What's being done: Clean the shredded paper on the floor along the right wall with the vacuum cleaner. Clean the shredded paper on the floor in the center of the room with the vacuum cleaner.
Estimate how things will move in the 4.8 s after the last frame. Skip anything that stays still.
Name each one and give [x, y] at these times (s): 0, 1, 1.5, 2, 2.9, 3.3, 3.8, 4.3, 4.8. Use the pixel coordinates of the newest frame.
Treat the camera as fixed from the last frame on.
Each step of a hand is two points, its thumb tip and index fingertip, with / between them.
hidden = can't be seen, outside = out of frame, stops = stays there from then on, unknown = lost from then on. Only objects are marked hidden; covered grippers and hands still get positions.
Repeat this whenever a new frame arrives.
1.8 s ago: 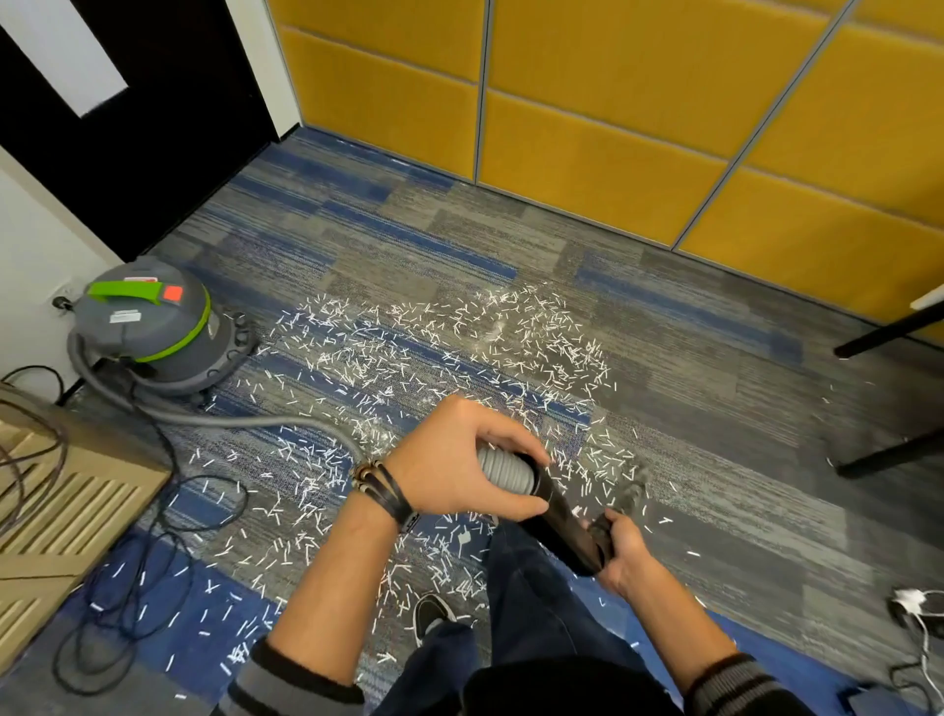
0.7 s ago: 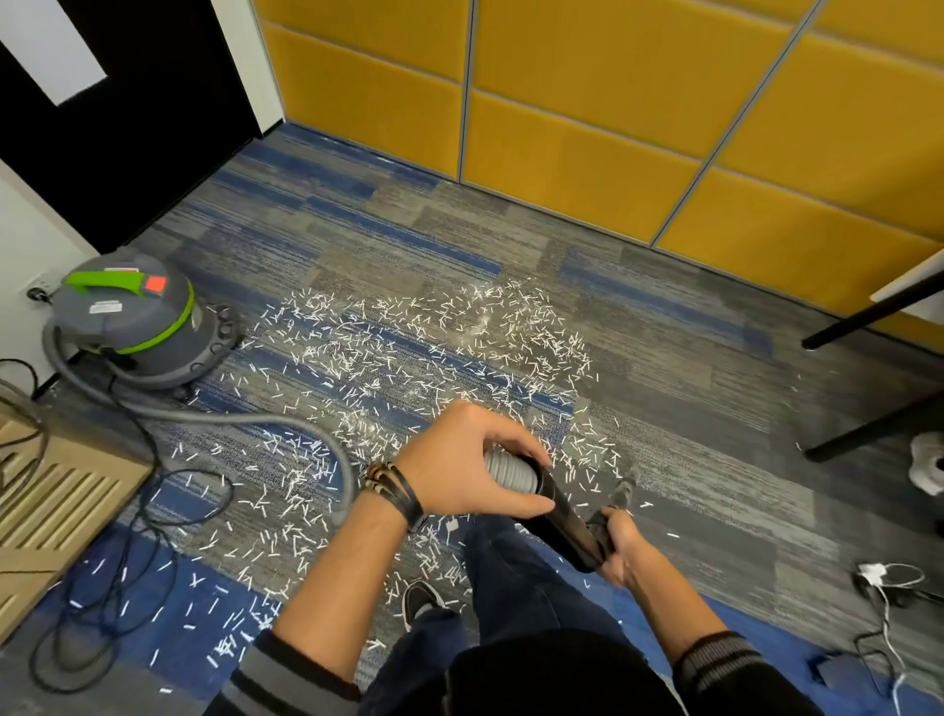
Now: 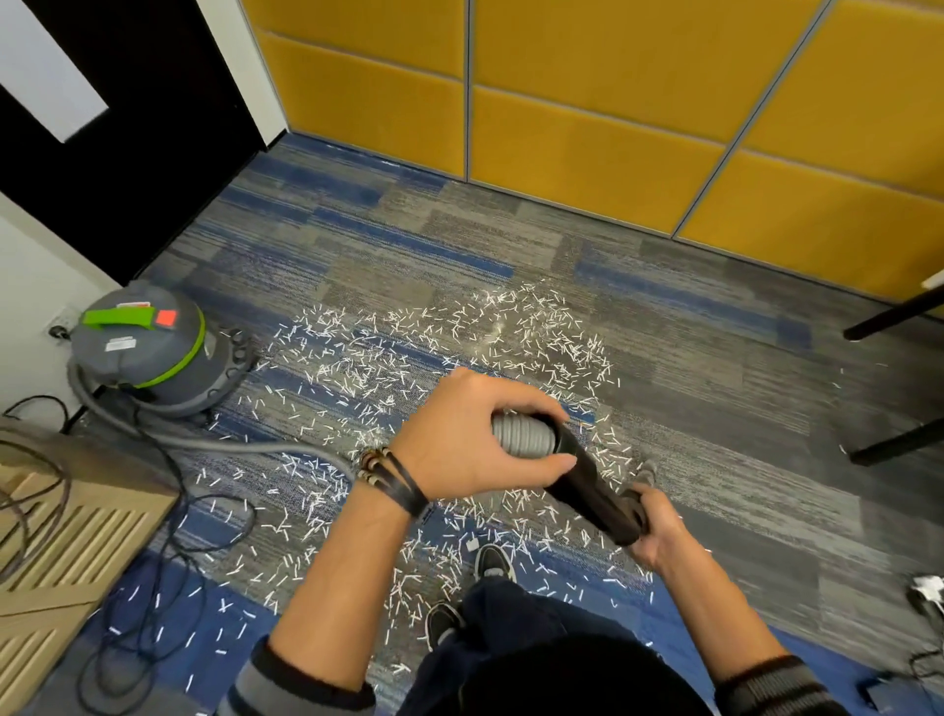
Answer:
black vacuum wand with gray hose: [606, 509] [526, 676] outside [575, 715] outside [560, 686] outside outside outside
left hand: [562, 459]/[562, 420] [481, 715]/[469, 641] outside/[439, 708] outside outside outside/[517, 658] outside/[577, 713] outside outside
right hand: [622, 490]/[617, 499] [577, 610]/[562, 610] [562, 638]/[551, 641] [607, 628]/[597, 631] [649, 697]/[643, 715] [588, 605]/[577, 618] outside [569, 655]/[559, 674] outside

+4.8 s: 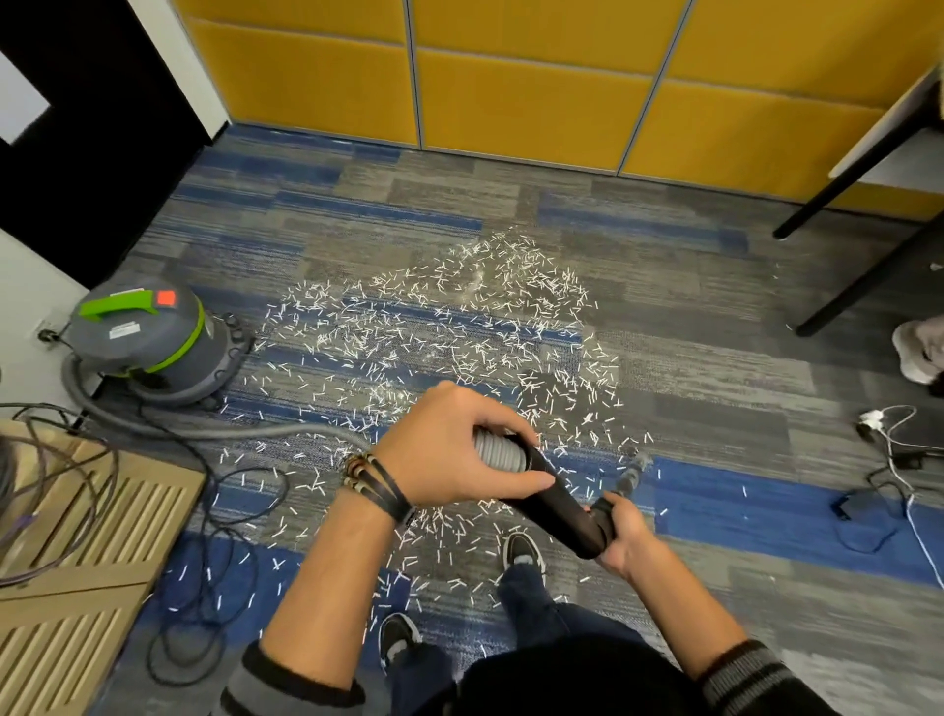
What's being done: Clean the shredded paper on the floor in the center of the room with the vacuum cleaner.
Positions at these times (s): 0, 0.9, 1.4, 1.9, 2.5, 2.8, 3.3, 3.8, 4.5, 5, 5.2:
black vacuum wand with gray hose: [571, 523] [654, 504] [569, 543] [486, 587] [456, 550] [469, 557] [503, 520] [546, 504] [574, 461] [509, 507] [529, 548]
left hand: [542, 477]/[535, 449] [644, 456]/[634, 432] [556, 529]/[531, 501] [429, 580]/[430, 544] [396, 549]/[402, 511] [409, 560]/[412, 524] [448, 517]/[452, 487] [500, 483]/[501, 451] [534, 442]/[527, 421] [455, 473]/[454, 436] [475, 517]/[476, 482]
right hand: [602, 496]/[590, 507] [680, 494]/[675, 500] [595, 495]/[583, 509] [520, 542]/[514, 544] [497, 498]/[491, 507] [506, 505]/[505, 515] [526, 476]/[526, 483] [576, 462]/[572, 476] [603, 431]/[599, 440] [545, 473]/[539, 482] [571, 514]/[563, 524]

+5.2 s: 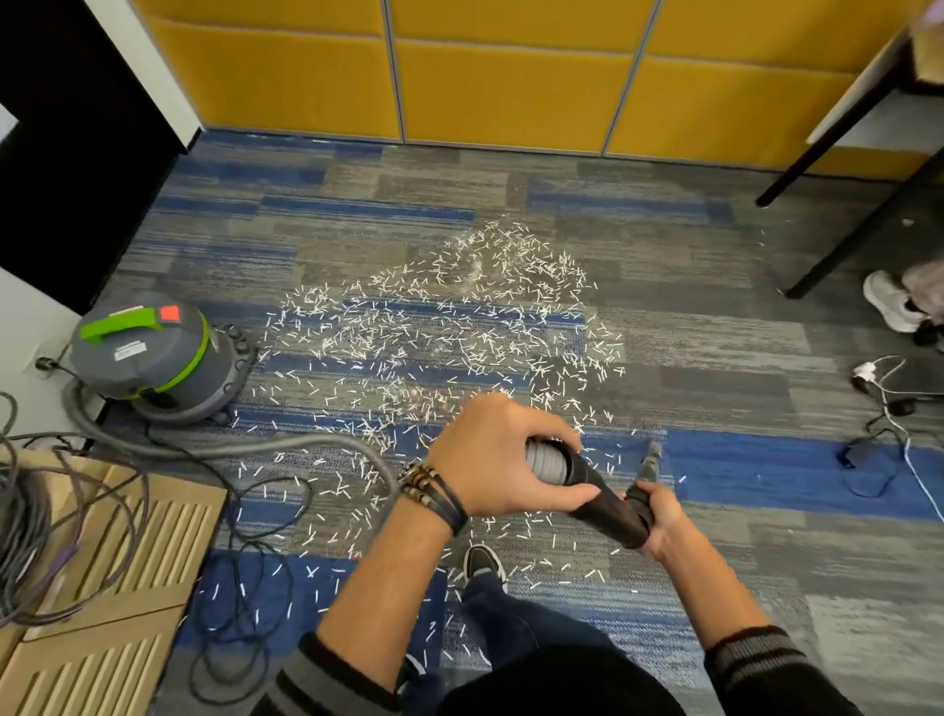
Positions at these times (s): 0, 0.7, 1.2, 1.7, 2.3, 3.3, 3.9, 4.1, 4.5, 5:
black vacuum wand with gray hose: [614, 515] [609, 613] [556, 586] [517, 621] [477, 679] [469, 673] [440, 623] [431, 650] [400, 687] outside
left hand: [600, 481]/[583, 451] [582, 609]/[565, 570] [521, 603]/[505, 564] [454, 659]/[442, 608] outside/[382, 677] outside/[358, 660] [335, 648]/[328, 586] [331, 664]/[319, 606] outside/[275, 683] outside
right hand: [630, 483]/[623, 493] [637, 561]/[634, 570] [579, 518]/[575, 531] [550, 535]/[544, 552] [524, 580]/[516, 596] [520, 582]/[519, 592] [498, 560]/[496, 568] [500, 583]/[496, 595] [470, 596]/[464, 608] [424, 677]/[414, 694]

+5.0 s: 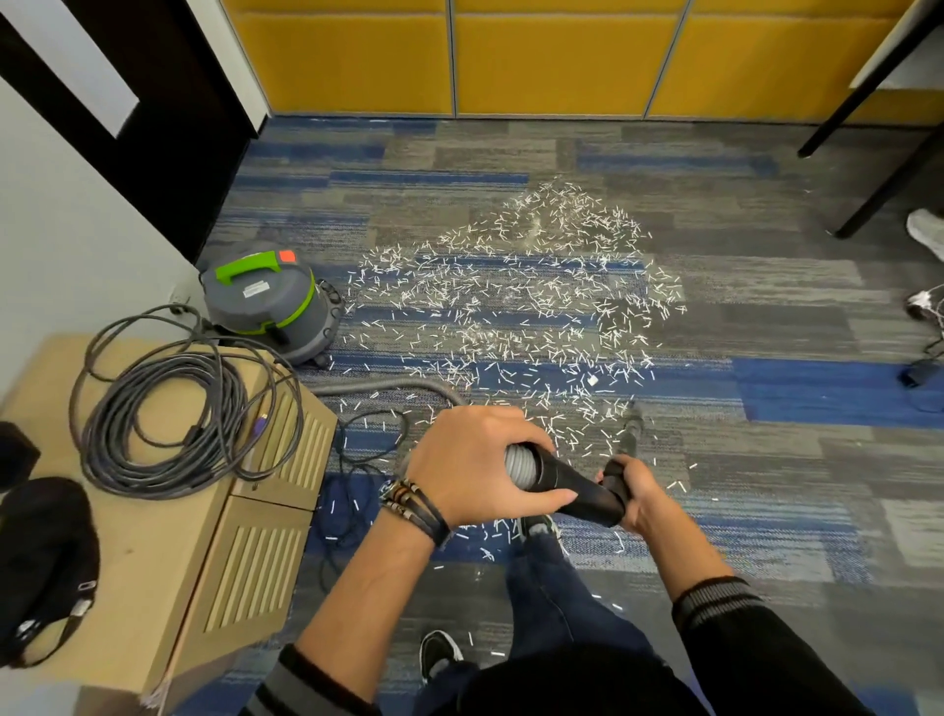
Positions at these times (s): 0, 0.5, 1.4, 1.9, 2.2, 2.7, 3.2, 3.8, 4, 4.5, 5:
black vacuum wand with gray hose: [593, 502] [604, 529] [638, 586] [586, 569] [563, 597] [564, 682] [533, 647] outside outside outside outside
left hand: [574, 493]/[552, 454] [578, 510]/[554, 471] [620, 566]/[600, 519] [554, 547]/[532, 503] [513, 589]/[495, 545] [492, 712]/[475, 654] [466, 701]/[450, 640] outside outside outside outside
right hand: [611, 462]/[609, 469] [628, 490]/[623, 500] [668, 552]/[658, 561] [618, 525]/[610, 536] [603, 545]/[596, 559] [609, 604]/[606, 623] [571, 559]/[565, 576] [643, 654]/[639, 675] [612, 649]/[605, 674] outside outside

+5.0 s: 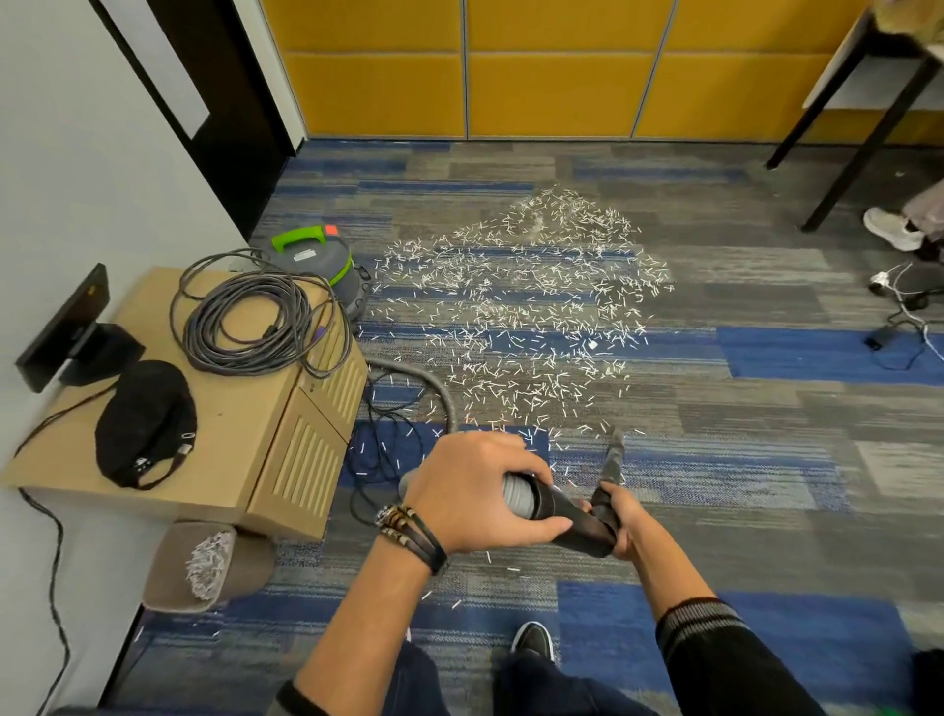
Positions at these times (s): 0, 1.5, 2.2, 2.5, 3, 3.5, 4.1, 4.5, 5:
black vacuum wand with gray hose: [586, 533] [414, 449] [389, 458] [345, 439] [361, 453] [393, 476] [432, 453] [420, 474] [397, 505]
left hand: [570, 520]/[550, 488] [327, 368]/[331, 351] [302, 365]/[300, 352] [259, 334]/[259, 326] [263, 346]/[257, 330] [316, 357]/[310, 349] [385, 339]/[367, 341] [366, 349]/[345, 347] [347, 368]/[320, 363]
right hand: [594, 484]/[588, 500] [461, 435]/[459, 452] [456, 454]/[436, 456] [419, 436]/[401, 436] [427, 449]/[412, 455] [463, 481]/[449, 483] [497, 459]/[484, 465] [486, 477]/[469, 481] [470, 507]/[447, 513]

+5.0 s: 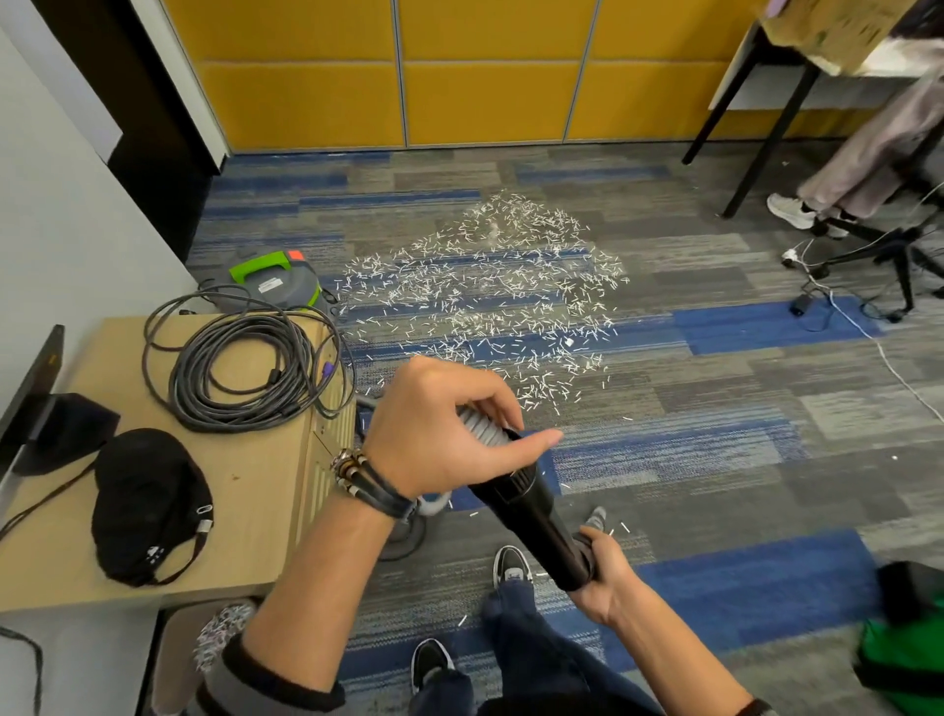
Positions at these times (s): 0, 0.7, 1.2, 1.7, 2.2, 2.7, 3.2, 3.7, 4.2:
black vacuum wand with gray hose: [555, 551] [607, 506] [625, 407] [541, 388] [550, 468] [539, 595] [478, 519] [469, 509] [422, 614]
left hand: [549, 425]/[514, 423] [600, 406]/[560, 397] [603, 382]/[591, 331] [533, 343]/[520, 325] [544, 445]/[533, 412] [528, 646]/[523, 586] [454, 528]/[449, 475] [433, 506]/[440, 449] [342, 669]/[348, 585]
right hand: [575, 531]/[559, 542] [617, 494]/[608, 496] [633, 403]/[634, 409] [536, 382]/[533, 388] [543, 446]/[550, 449] [529, 527]/[529, 546] [480, 470]/[481, 482] [476, 464]/[471, 479] [463, 533]/[454, 554]

